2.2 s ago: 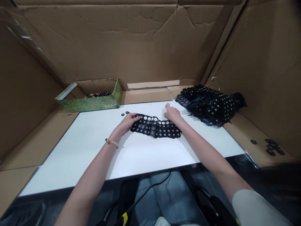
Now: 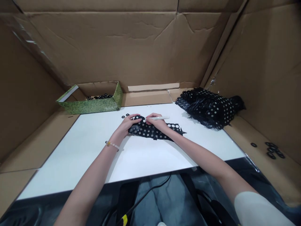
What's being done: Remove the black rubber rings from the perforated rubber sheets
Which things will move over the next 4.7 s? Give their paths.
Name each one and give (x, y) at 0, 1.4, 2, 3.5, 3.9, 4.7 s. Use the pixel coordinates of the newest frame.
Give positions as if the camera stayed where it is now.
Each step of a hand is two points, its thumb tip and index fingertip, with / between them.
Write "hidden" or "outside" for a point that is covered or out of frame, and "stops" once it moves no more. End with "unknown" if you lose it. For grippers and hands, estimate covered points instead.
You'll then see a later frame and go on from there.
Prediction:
white pen-shaped craft knife: (158, 118) (159, 113) (162, 114) (162, 114) (162, 114) (159, 115)
left hand: (142, 119)/(140, 115) (140, 118)/(141, 116) (142, 116)/(140, 110) (144, 119)/(143, 119) (146, 122)/(147, 123) (141, 115)/(141, 116)
right hand: (147, 119)/(147, 119) (167, 111)/(165, 110) (145, 119)/(145, 120) (146, 120)/(146, 122) (147, 121)/(149, 122) (164, 116)/(163, 116)

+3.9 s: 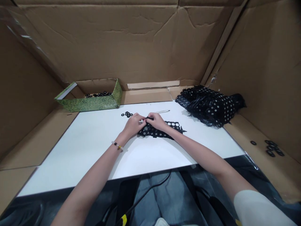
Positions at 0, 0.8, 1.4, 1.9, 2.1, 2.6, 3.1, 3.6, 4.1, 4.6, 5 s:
black perforated rubber sheet: (158, 130) (155, 128) (154, 128) (155, 128) (155, 129) (155, 129) (156, 130) (156, 129) (157, 130) (155, 130) (153, 125)
white pen-shaped craft knife: (162, 112) (159, 113) (166, 108) (161, 113) (161, 113) (160, 115) (159, 115) (157, 118) (155, 121) (157, 118) (161, 117)
left hand: (145, 120)/(147, 121) (141, 114)/(141, 114) (143, 114)/(143, 114) (144, 116)/(146, 115) (144, 115)/(146, 115) (145, 116)/(144, 116) (144, 115)/(144, 116) (145, 114)/(143, 115) (144, 117)/(142, 123) (133, 111)/(135, 111) (139, 112)/(140, 114)
right hand: (146, 119)/(148, 120) (163, 114)/(162, 115) (157, 101)/(152, 110) (150, 109)/(148, 113) (150, 109)/(148, 113) (149, 114)/(148, 116) (148, 111)/(147, 114) (146, 116)/(152, 115) (145, 118)/(150, 117) (146, 117)/(152, 116) (149, 114)/(154, 115)

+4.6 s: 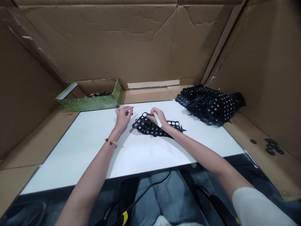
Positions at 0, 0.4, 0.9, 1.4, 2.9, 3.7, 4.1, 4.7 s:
black perforated rubber sheet: (155, 129) (153, 124) (148, 113) (149, 113) (151, 111) (148, 112) (151, 115) (155, 121)
white pen-shaped craft knife: (157, 117) (161, 116) (173, 105) (176, 103) (180, 101) (176, 103) (178, 104) (163, 112)
left hand: (133, 110)/(135, 111) (139, 111)/(140, 113) (126, 107)/(127, 105) unknown
right hand: (146, 116)/(152, 115) (149, 113)/(154, 114) (163, 110)/(165, 105) (163, 106)/(164, 100) (167, 100)/(169, 98) (161, 106)/(166, 104) (166, 110)/(172, 106) (153, 115)/(158, 111)

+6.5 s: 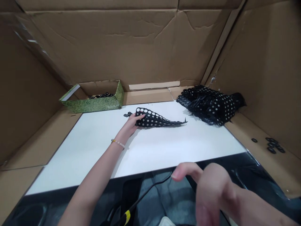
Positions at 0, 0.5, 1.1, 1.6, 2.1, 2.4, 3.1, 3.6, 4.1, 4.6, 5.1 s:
black perforated rubber sheet: (156, 120) (161, 116) (159, 128) (155, 131) stops
white pen-shaped craft knife: hidden hidden (260, 147) (158, 122) (156, 125) (156, 124) (152, 123) (150, 124) (150, 119) (148, 122) (147, 123)
left hand: (145, 116)/(144, 114) (159, 108)/(156, 106) (149, 122)/(145, 120) (144, 129)/(142, 125) (143, 127)/(141, 122) (143, 128)/(141, 124) (138, 128)/(135, 129) (138, 129)/(135, 129) (134, 130)/(130, 131) (136, 128)/(131, 131) (136, 127)/(131, 129)

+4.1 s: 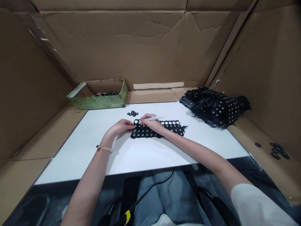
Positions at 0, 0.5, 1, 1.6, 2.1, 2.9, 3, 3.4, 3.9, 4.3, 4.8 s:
white pen-shaped craft knife: (153, 119) (151, 121) (150, 122) (153, 121) (149, 124) (150, 124) (149, 124) (147, 124) (147, 123) (155, 121) (153, 123)
left hand: (137, 128)/(133, 129) (139, 127)/(134, 129) (139, 126)/(134, 128) (137, 132)/(134, 130) (137, 131)/(135, 130) (138, 126)/(137, 121) (138, 126)/(137, 121) (138, 126)/(136, 120) (138, 126)/(135, 120) (138, 129)/(135, 127) (141, 126)/(136, 125)
right hand: (143, 121)/(141, 122) (142, 124)/(141, 125) (141, 123)/(140, 124) (142, 123)/(141, 124) (140, 128)/(139, 129) (140, 125)/(140, 126) (140, 125)/(139, 126) (139, 124)/(138, 125) (140, 123)/(140, 126) (145, 123)/(146, 125) (143, 124)/(144, 126)

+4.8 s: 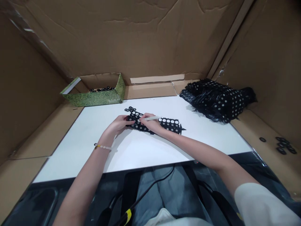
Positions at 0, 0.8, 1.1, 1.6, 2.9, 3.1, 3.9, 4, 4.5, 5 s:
black perforated rubber sheet: (154, 124) (154, 124) (154, 124) (153, 123) (151, 123) (150, 123) (156, 111) stops
white pen-shaped craft knife: (150, 119) (150, 117) (156, 117) (154, 118) (163, 110) (162, 110) (177, 101) (174, 101) (165, 111) (162, 113)
left hand: (138, 123)/(133, 121) (138, 121)/(135, 116) (139, 124)/(137, 121) (140, 122)/(137, 118) (139, 124)/(140, 116) (144, 120)/(140, 114) (152, 113)/(149, 109) stops
right hand: (141, 120)/(141, 122) (140, 118)/(142, 120) (145, 119)/(146, 121) (144, 119)/(144, 121) (150, 111)/(152, 113) (153, 107)/(153, 109) (170, 92)/(165, 91) (168, 94)/(160, 95) (153, 111)/(152, 111) (152, 111)/(151, 112)

